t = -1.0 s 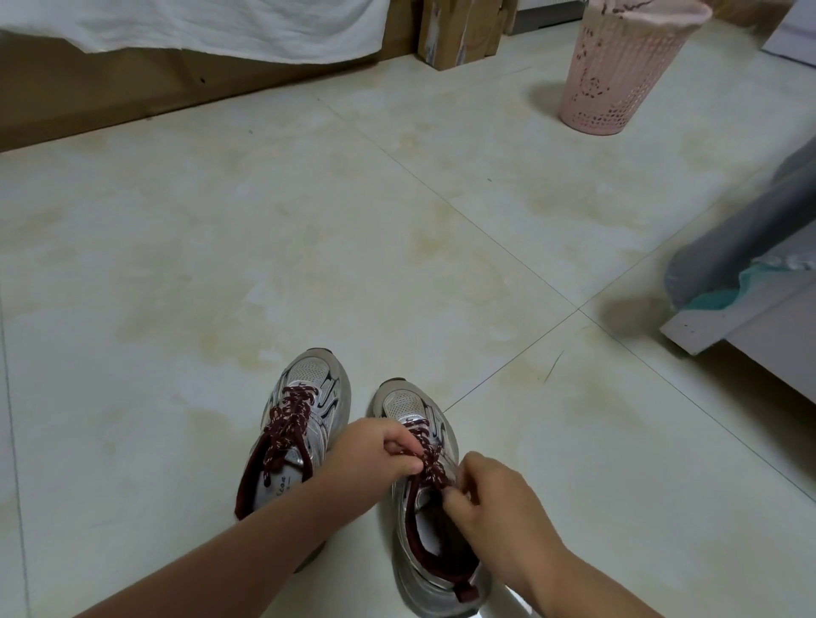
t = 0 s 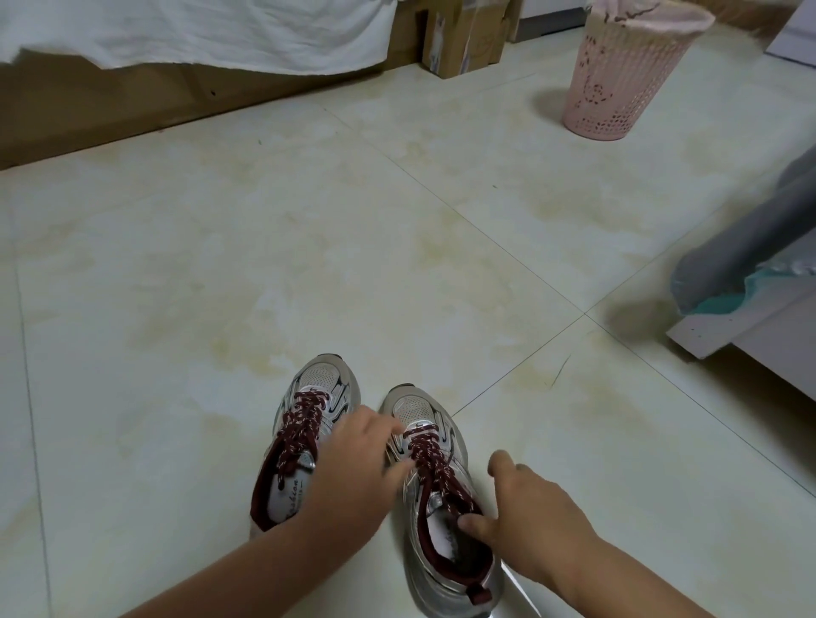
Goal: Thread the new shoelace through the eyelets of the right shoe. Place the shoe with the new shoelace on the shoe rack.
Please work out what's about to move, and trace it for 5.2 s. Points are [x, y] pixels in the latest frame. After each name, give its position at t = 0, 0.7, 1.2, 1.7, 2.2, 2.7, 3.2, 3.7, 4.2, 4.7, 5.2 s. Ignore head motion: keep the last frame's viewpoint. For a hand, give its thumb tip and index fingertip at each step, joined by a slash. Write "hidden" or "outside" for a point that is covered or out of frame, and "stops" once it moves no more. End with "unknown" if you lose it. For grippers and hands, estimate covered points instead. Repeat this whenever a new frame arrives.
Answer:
silver sneaker with maroon laces: [302, 440] [340, 468] [343, 462] [374, 439] [432, 265] hidden hidden hidden hidden hidden hidden
silver sneaker with maroon laces: [436, 494] [424, 448] [424, 425] [443, 398] [585, 155] hidden hidden hidden hidden hidden hidden
left hand: [408, 445]/[407, 417] [319, 479]/[317, 433] [348, 457]/[336, 414] [370, 423]/[365, 405] [242, 238]/[279, 243] unknown
right hand: [453, 507]/[483, 470] [459, 457]/[465, 441] [368, 471]/[409, 450] [433, 440]/[437, 435] [586, 258]/[629, 241] unknown

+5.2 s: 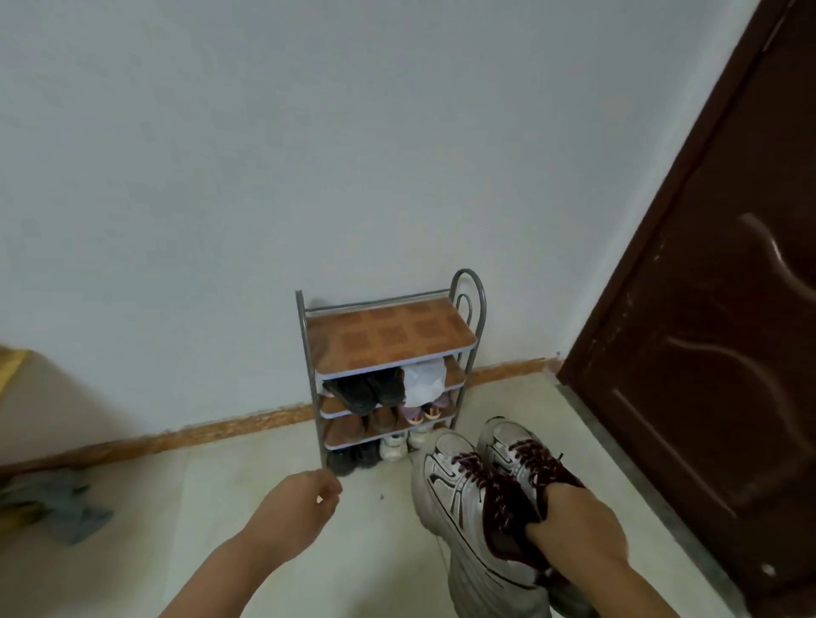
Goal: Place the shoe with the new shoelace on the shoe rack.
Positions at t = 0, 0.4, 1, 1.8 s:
silver sneaker with maroon laces: [481, 522] [409, 379] [388, 313] [375, 315]
silver sneaker with maroon laces: [535, 479] [447, 351] [421, 297] [407, 303]
left hand: [337, 486]/[345, 489] [327, 374]/[334, 376] [346, 317]/[349, 325] [340, 322]/[341, 330]
right hand: [519, 503]/[539, 517] [439, 375]/[448, 375] [411, 306]/[413, 310] [394, 311]/[403, 320]

